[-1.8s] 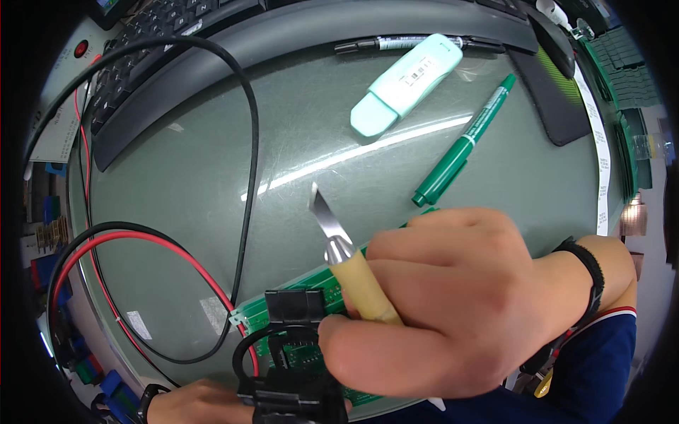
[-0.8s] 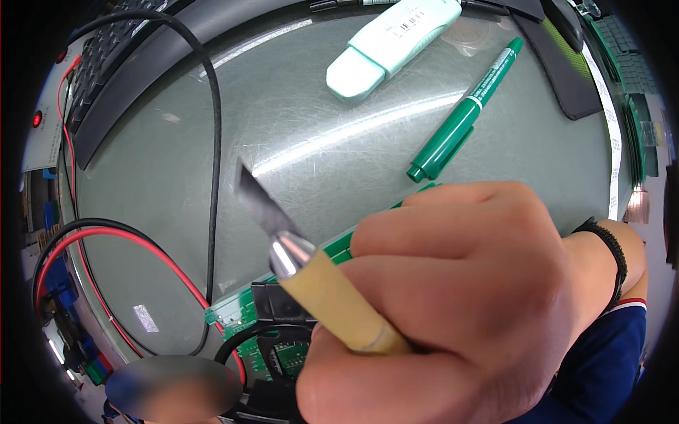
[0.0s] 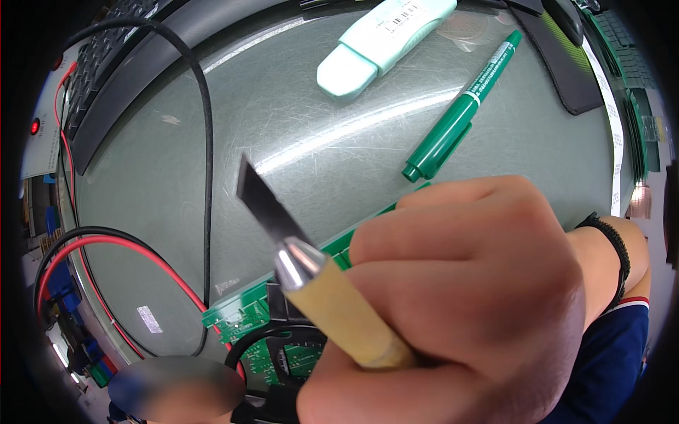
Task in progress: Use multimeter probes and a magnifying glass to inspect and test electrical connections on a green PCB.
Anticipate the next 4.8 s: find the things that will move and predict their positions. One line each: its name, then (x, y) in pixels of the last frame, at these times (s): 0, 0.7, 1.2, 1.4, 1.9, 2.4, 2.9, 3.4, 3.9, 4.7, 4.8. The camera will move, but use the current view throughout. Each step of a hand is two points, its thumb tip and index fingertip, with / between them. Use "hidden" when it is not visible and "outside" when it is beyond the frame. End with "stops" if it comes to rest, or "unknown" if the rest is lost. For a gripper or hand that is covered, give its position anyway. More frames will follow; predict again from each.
craft knife with white and yellow handle: hidden (353, 306) (604, 293) (515, 304) (411, 271) (405, 324) (395, 264) (612, 157) hidden (480, 396) (481, 362)
black folding magnifier: hidden (303, 407) outside (339, 405) (316, 371) (300, 356) (316, 381) (588, 125) stops
left hand: outside/(286, 414) outside outside outside/(327, 423) outside outside outside outside outside outside outside

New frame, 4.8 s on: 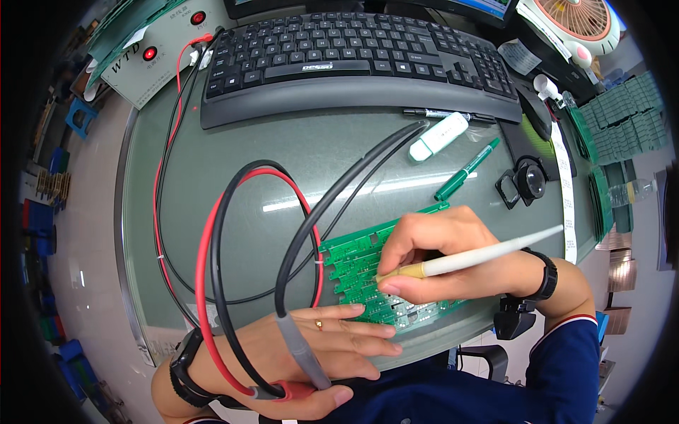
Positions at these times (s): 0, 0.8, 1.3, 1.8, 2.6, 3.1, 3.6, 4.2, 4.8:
craft knife with white and yellow handle: (465, 260) (467, 260) (467, 270) (467, 274) (470, 275) (491, 252) (518, 161) (476, 203) (481, 299)
green marker pen: (468, 170) (468, 170) (468, 170) (468, 170) (468, 170) (468, 170) (482, 79) (429, 161) (466, 250)
red multimeter probe: (294, 391) (295, 393) (295, 394) (294, 392) (293, 389) (280, 358) (204, 235) (270, 241) (253, 227)
gray multimeter probe with black lead: (308, 361) (307, 365) (307, 366) (305, 365) (301, 364) (296, 331) (188, 176) (303, 190) (281, 194)
left hand: (341, 388)/(376, 378) (339, 392)/(376, 378) (339, 392)/(373, 381) (340, 389)/(377, 377) (341, 386)/(377, 375) (341, 378)/(373, 368) (258, 193)/(318, 176) (336, 235)/(355, 258) (296, 214)/(302, 255)
right hand: (388, 287)/(397, 271) (383, 285)/(400, 269) (385, 284)/(399, 271) (386, 284)/(400, 269) (392, 280)/(407, 265) (436, 245)/(415, 232) (486, 148)/(493, 130) (405, 189)/(399, 178) (418, 308)/(431, 291)

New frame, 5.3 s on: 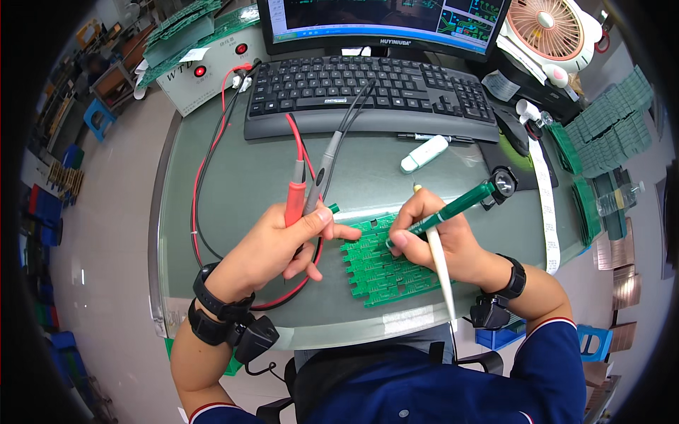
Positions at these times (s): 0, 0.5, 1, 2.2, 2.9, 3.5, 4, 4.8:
craft knife with white and yellow handle: (436, 246) (419, 251) (419, 252) (461, 208) (428, 184) (387, 270) (376, 267) (452, 255)
green marker pen: (442, 214) (431, 224) (431, 226) (434, 182) (407, 149) (418, 143) stops
red multimeter probe: (294, 210) (293, 209) (292, 210) (288, 215) (282, 209) (301, 125) (226, 177) (255, 204)
gray multimeter probe with black lead: (318, 182) (319, 183) (319, 183) (321, 186) (293, 169) (307, 94) (228, 151) (260, 178)
green PCB panel: (395, 260) (395, 260) (395, 260) (395, 260) (395, 260) (380, 249) (384, 246) (360, 258)
left hand: (326, 204)/(322, 235) (326, 206)/(323, 235) (325, 207)/(322, 236) (328, 211)/(337, 241) (313, 180)/(336, 206) (321, 108)/(332, 128) (236, 137)/(255, 169) (275, 168)/(294, 192)
right hand: (391, 240)/(398, 232) (378, 251)/(388, 239) (378, 252)/(389, 240) (411, 189)/(407, 187) (384, 155)/(384, 170) (379, 291)/(371, 249) (374, 288)/(352, 249) (423, 296)/(424, 246)

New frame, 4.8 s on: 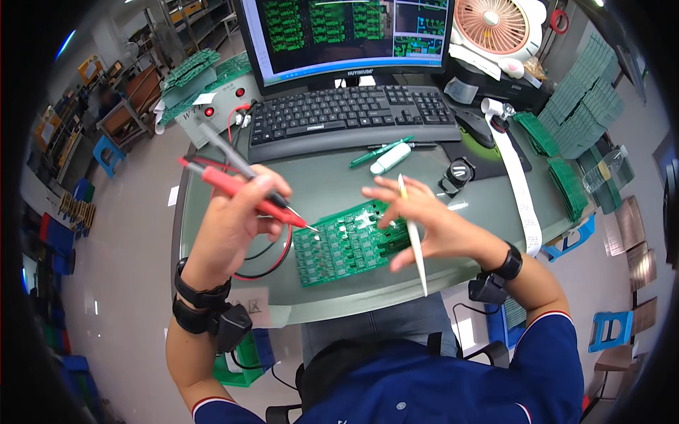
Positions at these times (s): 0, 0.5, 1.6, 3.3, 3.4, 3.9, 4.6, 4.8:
craft knife with white and yellow handle: (413, 233) (410, 178) (417, 209) (379, 200) (382, 200) (431, 137) (388, 227) (387, 224)
red multimeter probe: (253, 197) (326, 206) (323, 208) (326, 216) (323, 215) (292, 180) (287, 211) (282, 209)
gray multimeter probe with black lead: (255, 180) (386, 178) (400, 195) (351, 180) (342, 192) (275, 162) (295, 189) (292, 188)
green PCB panel: (339, 246) (342, 262) (342, 262) (342, 262) (342, 262) (342, 262) (354, 224) (357, 225)
left hand: (263, 172)/(278, 190) (354, 202)/(356, 209) (349, 209)/(342, 206) (347, 216)/(351, 201) (344, 215)/(348, 203) (308, 170)/(307, 176) (306, 193)/(319, 220) (301, 190)/(315, 218)
right hand: (394, 272)/(387, 228) (368, 173)/(379, 180) (377, 201)/(390, 200) (357, 198)/(362, 192) (358, 199)/(357, 194) (413, 134)/(418, 129) (386, 253)/(374, 202) (384, 254)/(373, 201)

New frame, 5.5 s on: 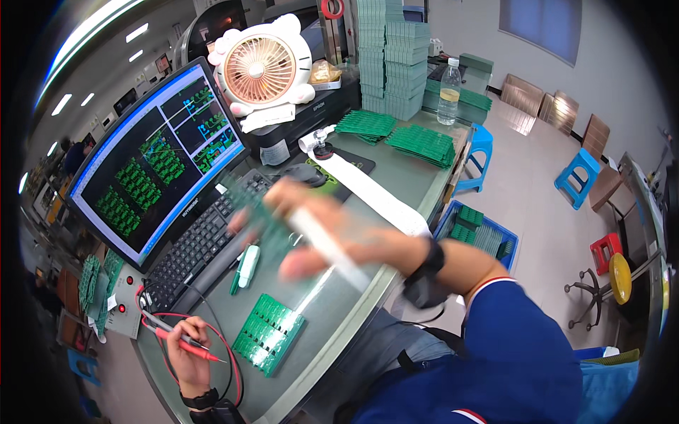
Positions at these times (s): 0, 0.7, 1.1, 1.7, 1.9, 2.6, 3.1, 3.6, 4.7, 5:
craft knife with white and yellow handle: (316, 235) (424, 142) (422, 143) (449, 181) (442, 191) (441, 193) (419, 238) (263, 161) (267, 174) (269, 186)
red multimeter probe: (189, 347) (169, 378) (166, 399) (190, 386) stops
gray multimeter probe with black lead: (178, 334) (160, 364) (159, 385) (184, 369) stops
green PCB panel: (258, 212) (422, 143) stops
left hand: (175, 324)/(194, 337) (161, 352)/(170, 363) (156, 370)/(164, 378) (329, 309)/(327, 286) (403, 270)/(396, 238) unknown
right hand: (282, 272)/(259, 218) (410, 153)/(424, 136) (411, 157)/(418, 136) (427, 187)/(417, 189) (423, 203)/(415, 201) (424, 205)/(426, 202) (384, 249)/(383, 244) (235, 159)/(236, 164) (252, 178)/(255, 176) (253, 188)/(258, 189)

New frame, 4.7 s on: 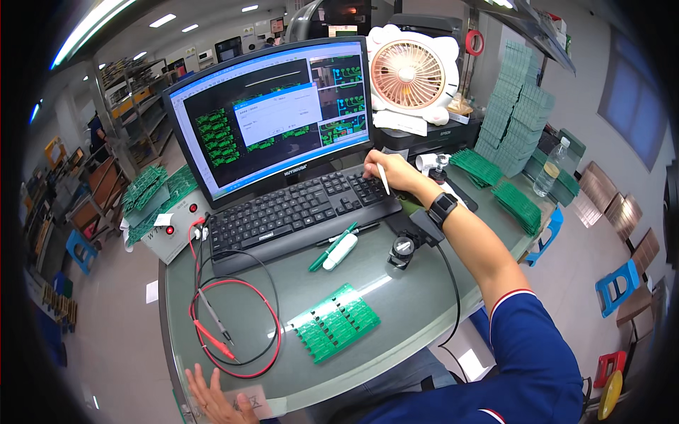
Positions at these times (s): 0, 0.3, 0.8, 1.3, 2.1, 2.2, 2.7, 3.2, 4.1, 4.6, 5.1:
craft knife with white and yellow handle: (382, 173) (382, 185) (396, 177) (373, 208) (331, 332) (329, 334) (364, 323) (338, 294) (375, 293) stops
red multimeter probe: (214, 340) (214, 340) (216, 343) (201, 322) (158, 377) (173, 357) (209, 331) (289, 328) (282, 325) (281, 328) (283, 332)
gray multimeter probe with black lead: (216, 320) (216, 320) (216, 320) (199, 307) (143, 357) (165, 347) (195, 317) (293, 309) (366, 288) (365, 294) (367, 295)
green PCB panel: (335, 322) (335, 322) (335, 322) (335, 322) (332, 332) (331, 332) (314, 346) (323, 353) stops
left hand: (247, 395)/(214, 370) (246, 396)/(214, 371) (223, 346)/(211, 325) (214, 342)/(197, 311) (138, 349)/(141, 352) (146, 336)/(155, 344) (187, 310)/(216, 315) (308, 316)/(315, 336) (303, 327)/(297, 319) stops
right hand: (368, 170)/(369, 170) (367, 180)/(369, 182) (389, 170)/(392, 170) (352, 206)/(352, 199) (340, 353)/(306, 320) (344, 355)/(307, 327) (358, 356)/(342, 322) (292, 307)/(291, 305) (344, 305)/(357, 297) (346, 311)/(356, 299) (345, 313)/(359, 300)

